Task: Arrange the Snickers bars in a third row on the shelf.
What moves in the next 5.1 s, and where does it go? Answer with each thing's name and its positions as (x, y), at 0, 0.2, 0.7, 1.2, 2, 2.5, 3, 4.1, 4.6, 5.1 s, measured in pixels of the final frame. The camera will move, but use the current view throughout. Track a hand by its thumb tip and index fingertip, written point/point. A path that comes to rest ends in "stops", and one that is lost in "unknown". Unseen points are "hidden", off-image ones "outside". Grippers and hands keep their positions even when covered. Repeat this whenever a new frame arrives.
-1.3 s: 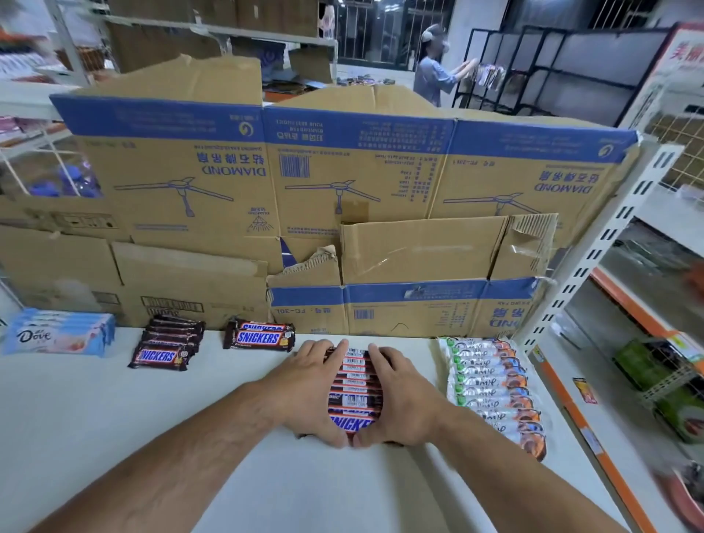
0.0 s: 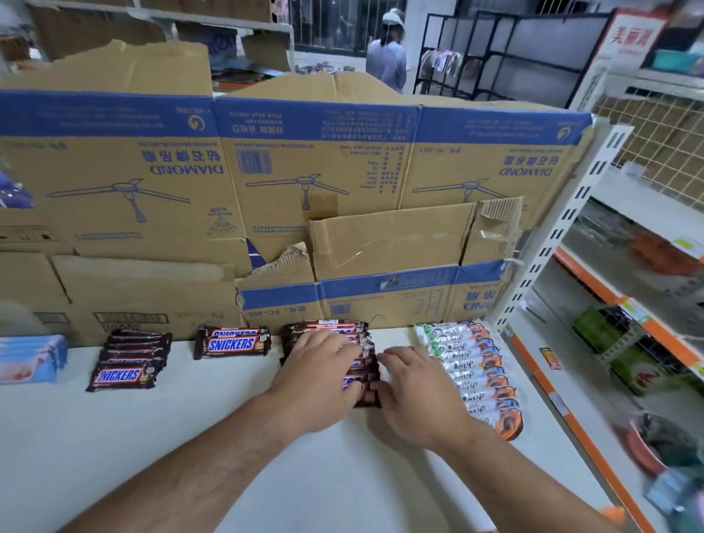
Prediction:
row of white Dove bars: (473, 374) (468, 370) (490, 385) (494, 385) (481, 375) (478, 375) (472, 363) (464, 350) (468, 350) (474, 354)
left hand: (363, 382)/(361, 351) (418, 392)/(416, 370) (494, 440)/(476, 380) (497, 437)/(473, 362) (480, 419)/(446, 320) (460, 417)/(430, 324) (454, 404)/(427, 315) (449, 391)/(398, 322) (453, 389)/(404, 318) (454, 387)/(435, 337)
right hand: (381, 384)/(376, 358) (443, 384)/(435, 390) (461, 328)/(469, 339) (455, 344)/(452, 327) (464, 366)/(464, 326) (469, 380)/(481, 322) (459, 374)/(474, 315) (462, 383)/(468, 330) (468, 382)/(481, 320) (479, 388)/(474, 345)

